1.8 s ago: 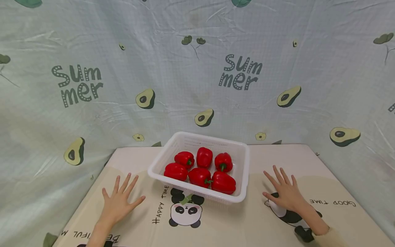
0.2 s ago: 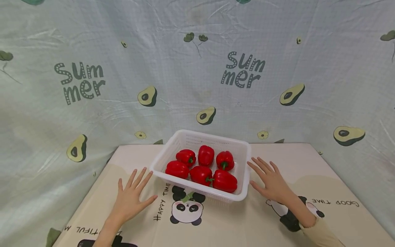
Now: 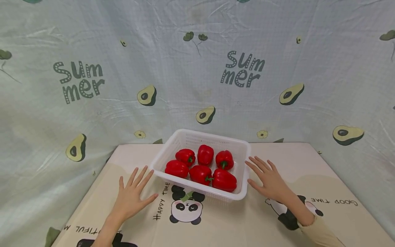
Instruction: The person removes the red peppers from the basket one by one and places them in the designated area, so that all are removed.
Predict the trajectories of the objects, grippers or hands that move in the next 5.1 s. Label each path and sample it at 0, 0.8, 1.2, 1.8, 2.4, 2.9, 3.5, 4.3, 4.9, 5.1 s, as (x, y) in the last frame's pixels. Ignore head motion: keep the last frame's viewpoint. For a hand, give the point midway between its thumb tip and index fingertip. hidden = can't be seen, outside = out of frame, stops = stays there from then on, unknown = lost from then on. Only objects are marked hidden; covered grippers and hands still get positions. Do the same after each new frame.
red bell pepper: (224, 180) (224, 180) (224, 180) (224, 180) (224, 180) (222, 180) (222, 180) (222, 179) (224, 174) (226, 173)
left hand: (153, 183) (157, 173) unknown
right hand: (244, 172) (233, 170) (228, 170) (223, 172) (217, 175) (214, 177) (214, 180) (214, 179) (219, 175) (221, 173)

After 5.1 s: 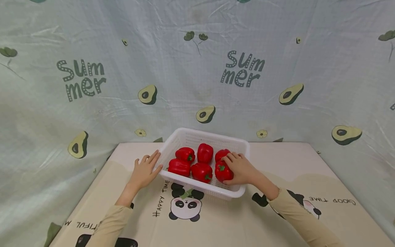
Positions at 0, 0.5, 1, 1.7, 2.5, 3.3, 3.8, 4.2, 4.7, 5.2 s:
red bell pepper: (225, 171) (228, 170) (232, 167) (242, 157) (254, 150) (261, 146) (264, 146) (264, 146) (265, 148) (263, 151)
right hand: (220, 172) (223, 170) (227, 167) (235, 157) (249, 148) (257, 143) (260, 142) (260, 141) (260, 143) (258, 146)

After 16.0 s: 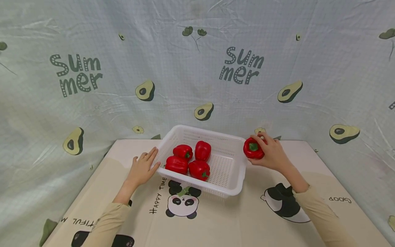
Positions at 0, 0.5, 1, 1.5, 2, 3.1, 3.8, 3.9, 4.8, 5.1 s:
red bell pepper: (254, 148) (269, 147) (282, 145) (286, 145) (287, 148) (283, 151) (282, 153) stops
right hand: (248, 149) (263, 147) (278, 146) (282, 146) (283, 148) (278, 150) stops

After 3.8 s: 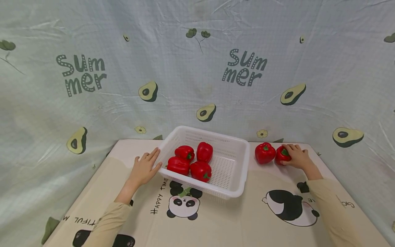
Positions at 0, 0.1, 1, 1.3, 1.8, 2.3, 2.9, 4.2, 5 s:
right hand: (279, 154) (279, 154) (277, 153) (278, 154) (279, 154) (275, 151) (255, 152) (224, 160) (209, 166)

